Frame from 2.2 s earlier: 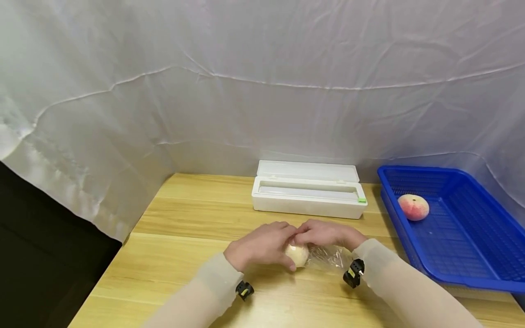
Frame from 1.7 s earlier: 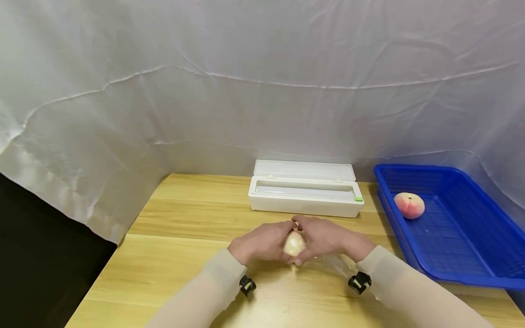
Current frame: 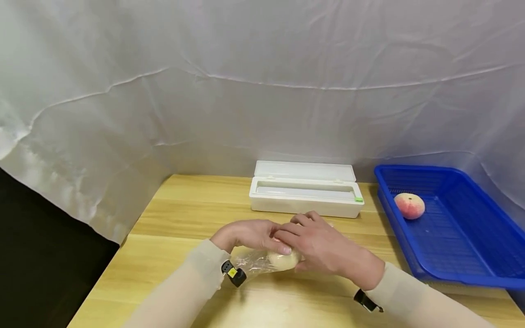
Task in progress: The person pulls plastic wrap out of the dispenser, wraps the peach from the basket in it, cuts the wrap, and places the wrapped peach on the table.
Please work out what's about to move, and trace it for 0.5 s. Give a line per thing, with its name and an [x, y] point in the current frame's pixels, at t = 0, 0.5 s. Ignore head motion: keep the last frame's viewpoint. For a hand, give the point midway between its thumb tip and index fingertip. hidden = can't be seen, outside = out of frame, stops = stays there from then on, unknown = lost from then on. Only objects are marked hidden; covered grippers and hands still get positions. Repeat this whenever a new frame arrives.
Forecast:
pink and yellow peach: [283, 256] [273, 239]
sheet of clear plastic wrap: [269, 261] [281, 236]
left hand: [293, 244] [280, 240]
right hand: [287, 253] [317, 216]

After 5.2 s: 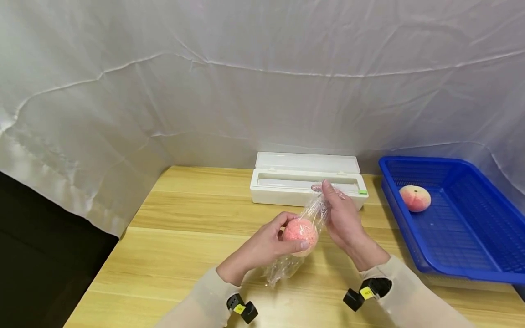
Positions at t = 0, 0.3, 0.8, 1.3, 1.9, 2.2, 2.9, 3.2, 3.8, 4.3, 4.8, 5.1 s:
pink and yellow peach: [301, 236] [299, 232] [297, 231] [295, 235] [301, 234] [302, 233] [291, 230] stops
sheet of clear plastic wrap: [303, 231] [301, 231] [301, 228] [305, 228] [309, 228] [311, 226] [299, 221] [298, 215] [294, 212] stops
left hand: [306, 232] [306, 225] [301, 227] [297, 235] [298, 234] [303, 231] [298, 228] [293, 216] [288, 209] [296, 209] [285, 203] [283, 203]
right hand: [317, 187] [302, 206] [302, 205] [303, 208] [308, 208] [305, 210] [301, 219] [302, 211] [290, 211] stops

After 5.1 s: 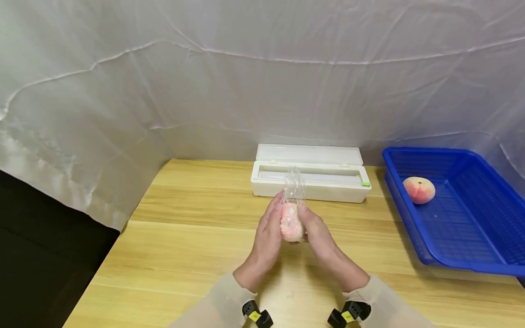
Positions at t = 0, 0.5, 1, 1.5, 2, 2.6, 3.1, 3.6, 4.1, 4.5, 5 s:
pink and yellow peach: [292, 222] [293, 223] [290, 220] [293, 220] [295, 220] [284, 212] [280, 211] [292, 217] [296, 221] stops
sheet of clear plastic wrap: [293, 209] [293, 210] [291, 208] [292, 207] [294, 209] [285, 205] [282, 204] [290, 205] [295, 210] [293, 210] [297, 211]
right hand: [294, 207] [297, 205] [298, 202] [298, 206] [299, 205] [288, 217] [286, 218] [290, 207] [300, 206] [298, 207] [303, 206]

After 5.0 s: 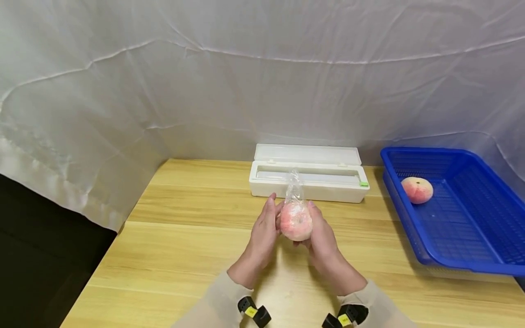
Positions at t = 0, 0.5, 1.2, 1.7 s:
pink and yellow peach: [296, 221] [298, 222] [300, 218] [302, 211]
sheet of clear plastic wrap: [295, 211] [297, 212] [299, 209] [304, 202]
left hand: [278, 196] [288, 200] [294, 210] [289, 202]
right hand: [302, 206] [301, 207] [304, 200] [318, 201]

